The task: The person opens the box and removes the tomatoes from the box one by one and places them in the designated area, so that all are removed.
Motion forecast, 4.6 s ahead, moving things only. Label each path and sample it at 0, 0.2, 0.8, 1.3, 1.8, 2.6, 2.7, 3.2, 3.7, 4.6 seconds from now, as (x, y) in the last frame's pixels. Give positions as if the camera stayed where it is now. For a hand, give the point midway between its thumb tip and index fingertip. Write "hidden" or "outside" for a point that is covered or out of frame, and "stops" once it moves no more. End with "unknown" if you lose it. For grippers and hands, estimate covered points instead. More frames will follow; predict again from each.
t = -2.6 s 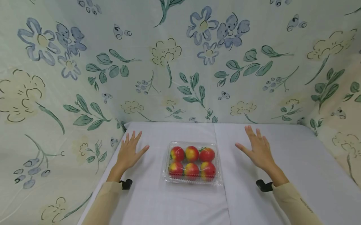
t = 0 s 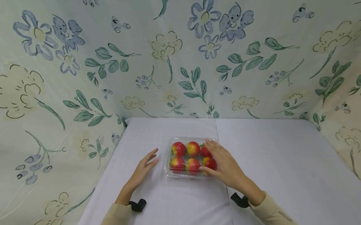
left hand: (160, 154) (161, 156) (162, 161) (164, 167) (166, 171) (168, 175) stops
right hand: (205, 157) (201, 159) (194, 165) (192, 168) (192, 169) (192, 170) stops

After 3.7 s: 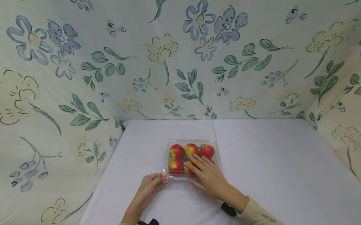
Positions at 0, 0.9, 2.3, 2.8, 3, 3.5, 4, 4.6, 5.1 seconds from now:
clear plastic clamshell box: (191, 160) (191, 160) (191, 158) (191, 157) (191, 156) (191, 155) (192, 153) stops
right hand: (190, 174) (190, 174) (191, 165) (194, 156) (194, 151) (199, 138) (208, 129) (214, 126) (218, 122)

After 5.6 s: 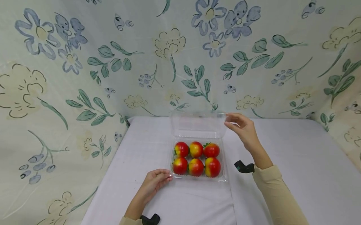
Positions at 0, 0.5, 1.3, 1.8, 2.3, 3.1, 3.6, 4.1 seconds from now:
right hand: (229, 120) (230, 120) (228, 119) (226, 117) (225, 117) (223, 121) (224, 123) (224, 125)

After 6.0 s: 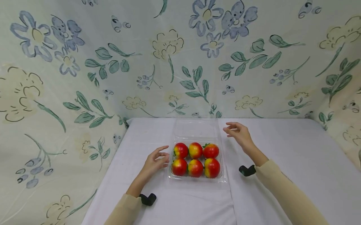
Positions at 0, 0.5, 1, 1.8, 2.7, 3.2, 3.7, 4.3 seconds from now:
right hand: (228, 126) (225, 134) (222, 142) (216, 148) stops

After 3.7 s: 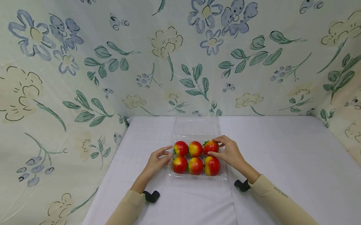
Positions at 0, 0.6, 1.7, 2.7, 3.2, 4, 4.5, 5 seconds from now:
red and yellow tomato: (211, 148) (211, 147) (212, 145) (215, 141) (219, 138) (227, 135) (233, 134) (237, 133)
right hand: (213, 147) (214, 146) (216, 144) (221, 140) (226, 136) (235, 134) (241, 134) (244, 134)

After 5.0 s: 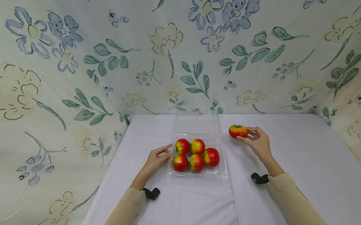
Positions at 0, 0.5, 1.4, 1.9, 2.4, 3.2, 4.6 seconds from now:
right hand: (246, 133) (249, 134) (249, 136) (250, 136) (251, 137) (256, 134) (233, 139)

